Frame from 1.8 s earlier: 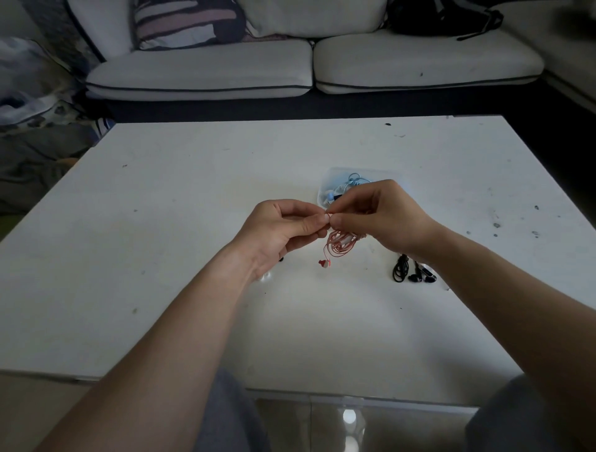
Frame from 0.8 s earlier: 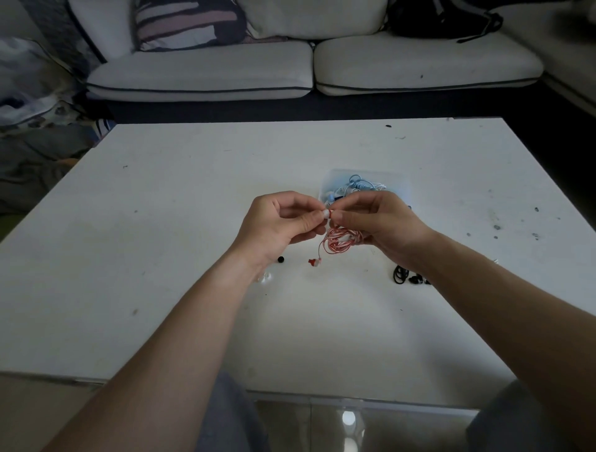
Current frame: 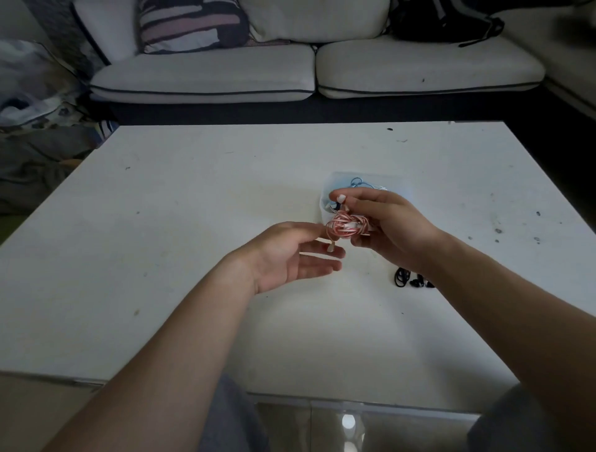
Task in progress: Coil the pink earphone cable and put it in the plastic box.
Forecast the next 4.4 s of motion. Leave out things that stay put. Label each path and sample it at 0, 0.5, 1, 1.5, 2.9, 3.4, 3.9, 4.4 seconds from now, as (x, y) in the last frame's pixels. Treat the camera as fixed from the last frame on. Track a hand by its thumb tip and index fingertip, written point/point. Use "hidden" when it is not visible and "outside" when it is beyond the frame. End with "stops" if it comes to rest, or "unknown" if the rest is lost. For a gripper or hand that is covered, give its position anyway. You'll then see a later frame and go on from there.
pink and white earphones: (347, 226) (339, 236) (329, 242) (332, 239) (330, 238) (332, 241) stops
translucent white ear tip: hidden hidden hidden (259, 268) (310, 215) (313, 219) stops
left hand: (325, 230)/(337, 242) (318, 228)/(317, 218) (303, 226)/(304, 216) (255, 271)/(259, 263) (302, 220)/(306, 208) (307, 224)/(310, 212) stops
right hand: (342, 202)/(329, 199) (342, 219)/(332, 225) (320, 221)/(316, 229) (322, 224)/(321, 232) (324, 217)/(318, 216) (324, 220)/(319, 220) stops

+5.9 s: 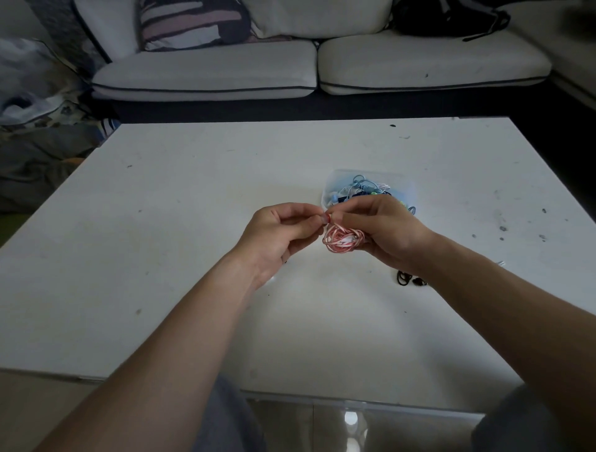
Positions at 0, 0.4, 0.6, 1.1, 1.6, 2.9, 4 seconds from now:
left hand: (318, 224)/(321, 214) (319, 216)/(326, 206) (318, 216)/(324, 207) (322, 213)/(328, 207) (323, 213)/(329, 208) (324, 216)/(327, 206) (335, 215)/(334, 208)

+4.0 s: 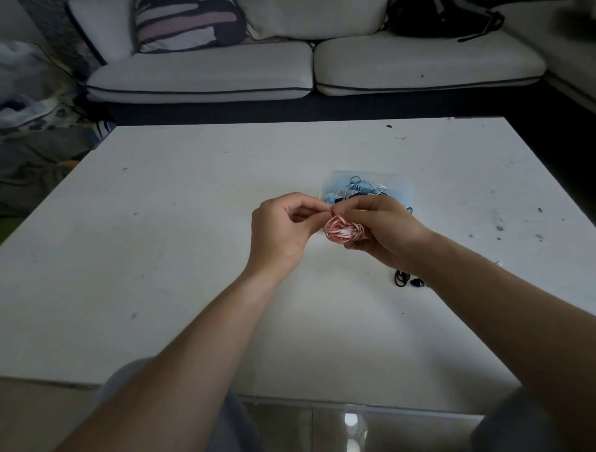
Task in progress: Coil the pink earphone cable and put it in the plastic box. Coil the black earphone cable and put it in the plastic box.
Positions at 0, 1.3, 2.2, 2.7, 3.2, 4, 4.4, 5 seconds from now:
pink and white earphones: (344, 230) (347, 228) (345, 182) (341, 192) (330, 192) (326, 202) stops
black earphones: (406, 280) (406, 280) (406, 280) (406, 280) (406, 280) (397, 262) (379, 242) (369, 258)
left hand: (331, 217)/(330, 210) (345, 228)/(334, 215) (343, 185)/(340, 180) (333, 193)/(326, 196) (330, 193)/(325, 201) (365, 253)/(366, 257) (354, 262)/(354, 223) (316, 254)/(330, 247)
right hand: (336, 215)/(331, 218) (346, 211)/(343, 211) (343, 168)/(342, 172) (362, 180)/(351, 181) (342, 200)/(322, 205) (403, 261)/(424, 262) (391, 247)/(392, 253) (375, 258)/(361, 260)

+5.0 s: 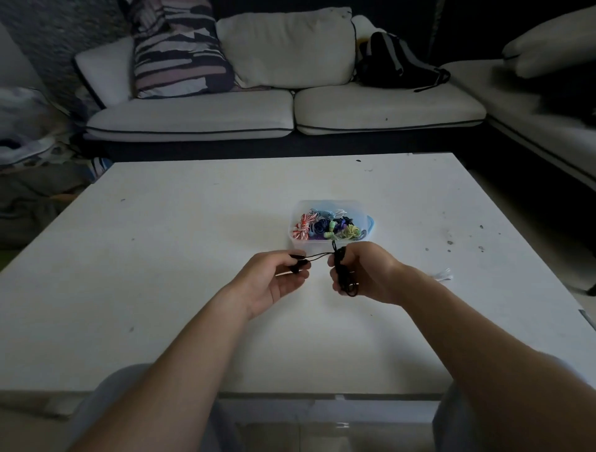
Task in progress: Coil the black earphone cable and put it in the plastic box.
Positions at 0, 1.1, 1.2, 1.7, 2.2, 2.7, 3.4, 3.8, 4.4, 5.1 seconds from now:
black earphones: (343, 270) (332, 287) (332, 287) (332, 283) (329, 281) (325, 265) (333, 255) (334, 256) stops
black ear tip: (254, 277) (254, 277) (254, 277) (254, 277) (269, 259) (288, 237) (296, 224) (300, 225) stops
left hand: (295, 263)/(306, 258) (303, 279)/(300, 269) (306, 280)/(300, 272) (238, 273)/(256, 271) (247, 267)/(257, 267) (286, 240)/(286, 231) (292, 230)/(296, 218) (295, 232)/(297, 220) stops
right hand: (343, 265)/(332, 267) (306, 267)/(301, 272) (309, 263)/(302, 268) (311, 258)/(308, 264) (305, 256)/(299, 260) (303, 236)/(298, 236) (310, 226)/(309, 225) stops

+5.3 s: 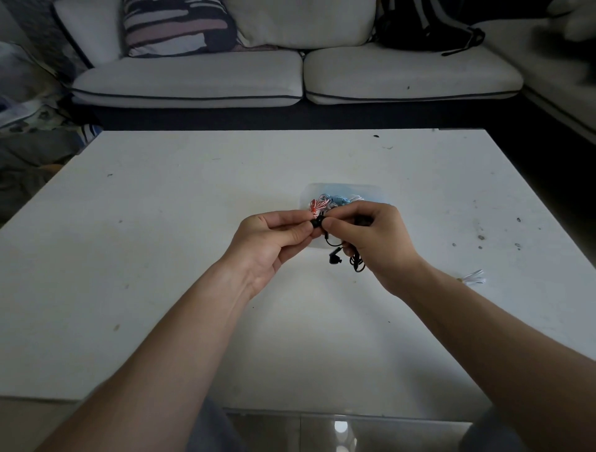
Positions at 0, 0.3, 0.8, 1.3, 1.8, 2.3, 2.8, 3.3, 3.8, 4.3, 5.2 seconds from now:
black ear tip: (315, 223) (315, 224) (314, 221) (316, 218) (318, 217) (317, 221) (322, 222) (330, 212) hidden hidden hidden
left hand: (309, 231)/(311, 218) (310, 233)/(312, 220) (308, 229)/(309, 216) (311, 226)/(312, 215) (311, 222)/(313, 212) (308, 225)/(320, 215) (315, 220)/(317, 217) (320, 253)/(321, 241) (311, 243)/(305, 226) (313, 240)/(315, 223) (303, 235)/(308, 226)
right hand: (327, 223)/(325, 221) (325, 224)/(325, 223) (327, 222)/(324, 220) (325, 220)/(325, 220) (328, 220)/(325, 220) (326, 226)/(323, 223) (324, 228)/(315, 219) (334, 218)/(327, 210) (328, 220)/(321, 223) (333, 231)/(323, 222) (324, 234)/(315, 230)

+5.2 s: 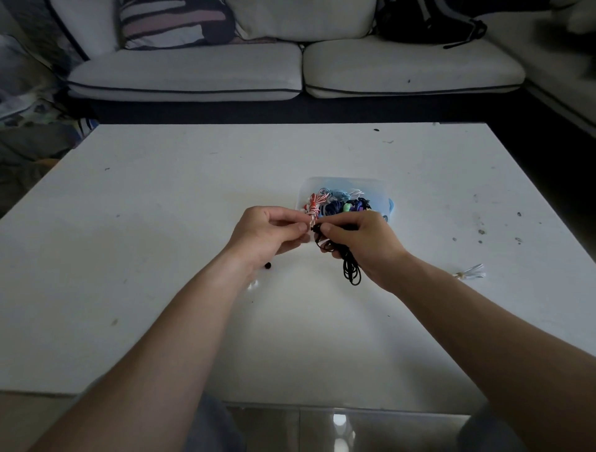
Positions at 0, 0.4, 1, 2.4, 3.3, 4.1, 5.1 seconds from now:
black earphones: (347, 257) (353, 253) (342, 251) (352, 244) (353, 246) (351, 250) (349, 250)
black ear tip: (268, 266) (279, 247) (300, 210) (313, 209) (314, 214) stops
left hand: (303, 228)/(307, 220) (264, 264)/(277, 264) (297, 212)/(305, 198) (308, 212)/(308, 198) (310, 217)/(309, 206) (309, 222)/(307, 210) (314, 218)/(315, 211)
right hand: (324, 227)/(315, 224) (332, 221)/(323, 220) (323, 216)/(312, 215) (331, 211)/(319, 207) (329, 216)/(319, 211) (327, 220)/(317, 213) (329, 219)/(318, 216)

